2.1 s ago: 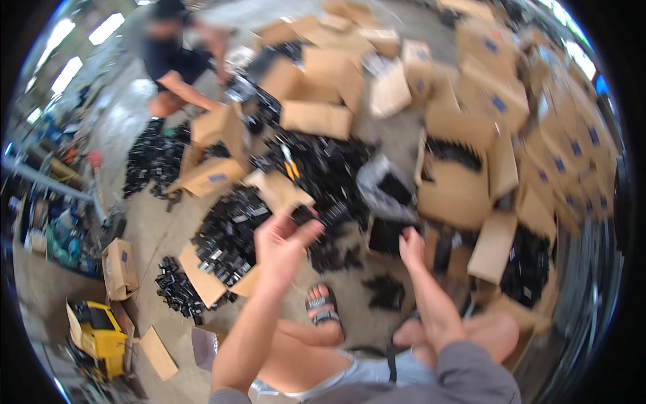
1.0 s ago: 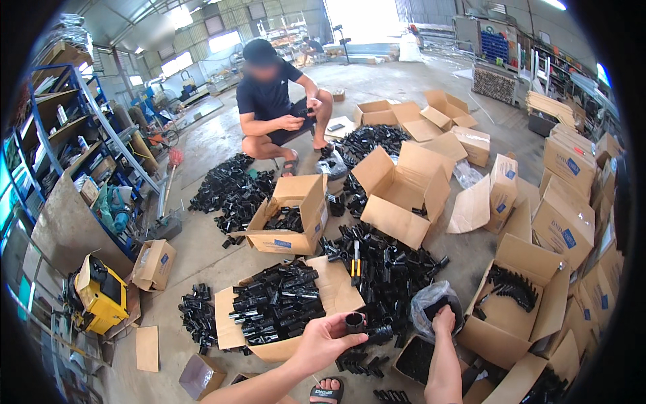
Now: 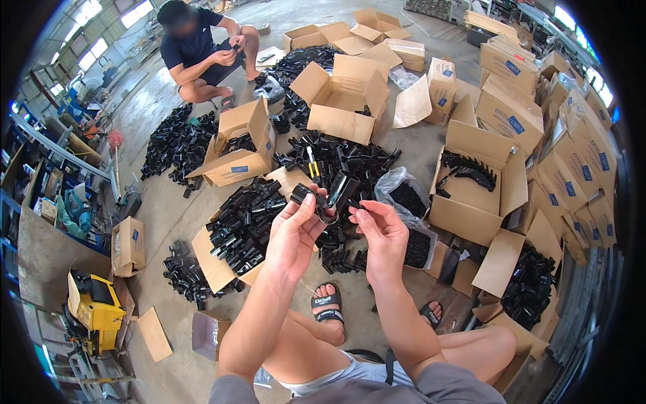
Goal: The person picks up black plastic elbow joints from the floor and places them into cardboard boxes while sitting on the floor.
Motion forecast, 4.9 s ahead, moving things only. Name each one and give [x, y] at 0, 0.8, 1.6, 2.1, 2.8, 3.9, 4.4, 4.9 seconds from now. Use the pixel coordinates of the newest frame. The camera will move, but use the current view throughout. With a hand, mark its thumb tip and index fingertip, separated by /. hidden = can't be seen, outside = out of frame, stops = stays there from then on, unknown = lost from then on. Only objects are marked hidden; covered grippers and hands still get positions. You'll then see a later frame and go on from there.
black elbow joint: [323, 199] [346, 211] [361, 237] [352, 230] [353, 233] [349, 219] stops
small black nut: hidden hidden hidden hidden [403, 241] [359, 226] hidden hidden
left hand: [310, 197]/[315, 188] [339, 215]/[334, 193] [351, 230]/[357, 227] [341, 223]/[348, 219] [341, 226]/[348, 223] [353, 232]/[341, 214] stops
right hand: [360, 212]/[360, 202] [372, 217]/[371, 211] [358, 236]/[358, 233] [398, 245]/[404, 243] [404, 240]/[403, 238] [362, 229]/[363, 223] stops

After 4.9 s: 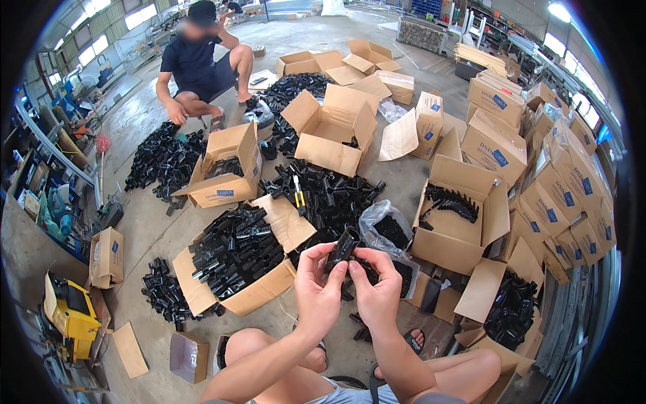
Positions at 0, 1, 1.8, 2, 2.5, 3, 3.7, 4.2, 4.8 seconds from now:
black elbow joint: [343, 251] [343, 252] [343, 251] [346, 254] [352, 266] [315, 244] [302, 241] [305, 240] [310, 244]
left hand: [344, 265]/[332, 246] [345, 266]/[332, 246] [344, 265]/[333, 246] [340, 262]/[329, 240] [353, 277]/[351, 258] [315, 253]/[307, 229] [302, 246]/[292, 228] [308, 247]/[298, 229] [307, 256]/[300, 233]
right hand: [353, 264]/[356, 258] [350, 263]/[356, 256] [354, 261]/[360, 248] [348, 273]/[351, 257] [364, 279]/[364, 267] [395, 251]/[385, 251] [377, 313]/[379, 315] [336, 304]/[339, 303] [390, 275]/[392, 276]

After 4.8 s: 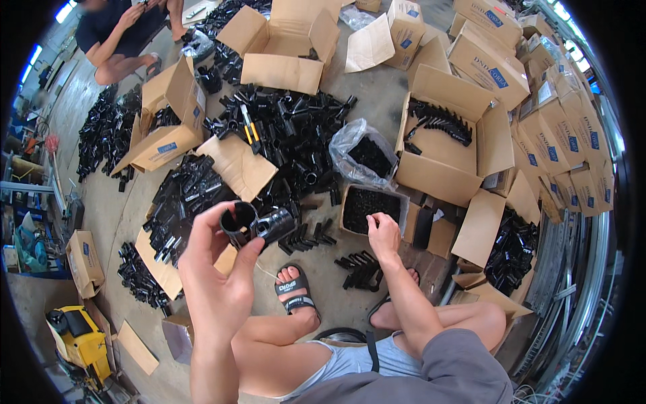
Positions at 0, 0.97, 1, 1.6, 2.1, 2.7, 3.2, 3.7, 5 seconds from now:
black elbow joint: [255, 225] [272, 215] [271, 217] [266, 213] [253, 207] [294, 230] [319, 244] [350, 259] [361, 247]
small black bolt: hidden hidden hidden [381, 168] [298, 207] hidden hidden hidden hidden
left hand: [256, 243]/[236, 211] [276, 233]/[256, 199] [274, 233]/[255, 200] [267, 228]/[244, 198] [222, 206]/[237, 198] [268, 245]/[265, 212] [304, 273]/[282, 227] [339, 290]/[314, 250] [353, 272]/[333, 215]
right hand: [375, 213]/[378, 214] [377, 164]/[376, 161] [377, 165]/[376, 162] [378, 167]/[377, 163] [312, 221]/[310, 204] [339, 228]/[336, 214] [365, 242]/[354, 235] [387, 251]/[379, 241] [368, 242]/[359, 232]

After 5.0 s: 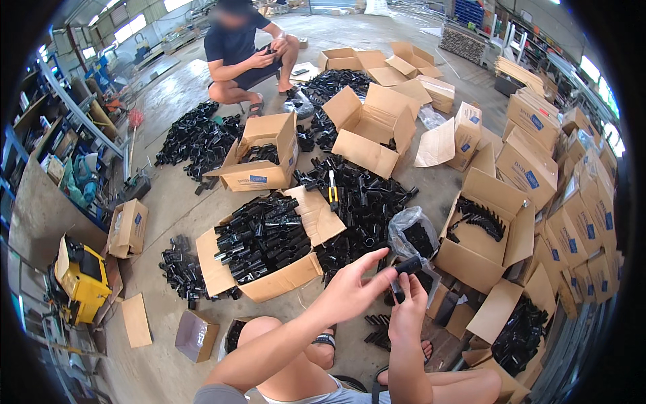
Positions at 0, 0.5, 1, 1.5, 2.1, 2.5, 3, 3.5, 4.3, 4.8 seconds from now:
black elbow joint: [400, 275] [385, 269] [379, 264] [379, 253] [368, 241] [340, 236] [347, 235] [355, 231] stops
small black nut: hidden hidden hidden hidden hidden hidden [395, 238] [364, 234] [365, 234] hidden
left hand: [393, 284]/[389, 248] [377, 263]/[380, 261] [380, 259]/[375, 256] [382, 257]/[371, 244] [367, 237]/[357, 228] [336, 225]/[325, 226] [339, 229]/[329, 224] [355, 237]/[342, 226] [356, 238]/[343, 228] [358, 242]/[345, 230]
right hand: [404, 275]/[400, 270] [385, 272]/[385, 267] [383, 266]/[380, 252] [384, 257]/[385, 255] [407, 262]/[409, 263] [401, 292]/[406, 288] [397, 246]/[400, 238] [367, 242]/[369, 231] stops

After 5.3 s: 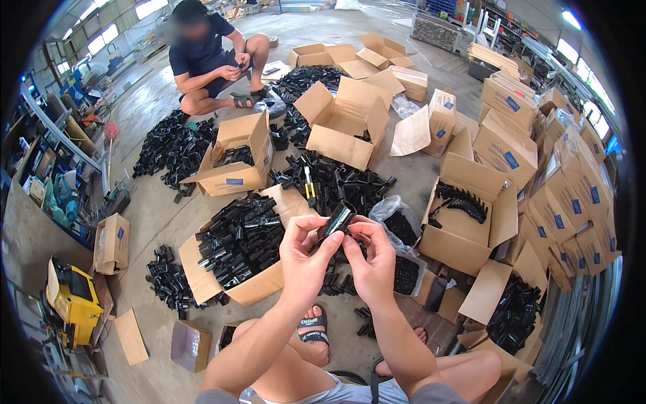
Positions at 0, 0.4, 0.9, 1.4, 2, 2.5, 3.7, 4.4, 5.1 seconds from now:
black elbow joint: [337, 223] [335, 223] [344, 237] [360, 252] [383, 260] [509, 340] hidden hidden hidden
black elbow joint half: hidden hidden hidden hidden hidden hidden hidden [335, 280] [360, 284]
black elbow joint half: hidden hidden hidden hidden hidden hidden [388, 329] [385, 330] [389, 308]
left hand: [340, 237]/[324, 225] [338, 236]/[322, 223] [351, 246]/[341, 228] [369, 258]/[360, 235] [381, 272]/[378, 246] [353, 284]/[358, 272] [373, 326]/[371, 316] [345, 284]/[341, 277] [357, 281]/[356, 275]
right hand: [350, 234]/[351, 227] [346, 235]/[348, 226] [366, 235]/[349, 228] [365, 263]/[357, 245] [393, 267]/[385, 253] [504, 343]/[512, 341] [472, 297]/[468, 307] [384, 332]/[392, 329] [386, 306]/[391, 305]

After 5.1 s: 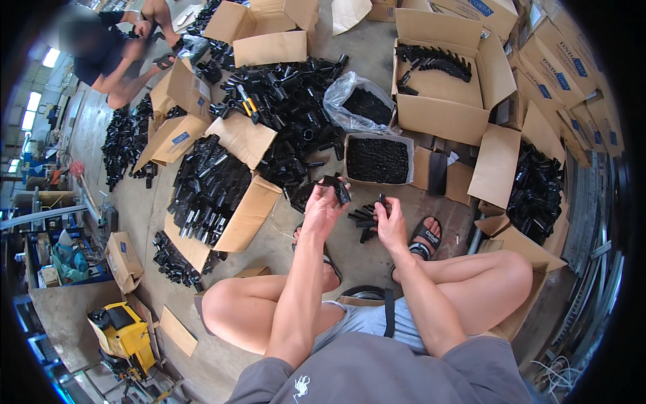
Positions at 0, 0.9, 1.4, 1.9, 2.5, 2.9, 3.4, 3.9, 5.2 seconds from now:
black elbow joint half: [335, 189] [334, 216] [320, 244] [309, 194] [303, 194] [279, 202] [265, 180] [245, 156] [219, 147]
black elbow joint half: [383, 205] [344, 210] [349, 229] [319, 195] [313, 195] [289, 202] [275, 181] [254, 155] [221, 140]
left hand: [330, 187]/[327, 179] [345, 238]/[344, 207] [320, 254]/[326, 192] [301, 202]/[301, 162] [296, 209]/[294, 164] [279, 214]/[272, 181] [262, 197]/[254, 170] [241, 164]/[234, 144] [199, 162]/[185, 131]
right hand: [377, 205]/[384, 201] [344, 227]/[342, 205] [336, 248]/[336, 223] [336, 208]/[347, 176] [337, 202]/[341, 173] [346, 174]/[325, 160] [373, 109]/[373, 109] [372, 95]/[375, 88] [257, 131]/[254, 124]

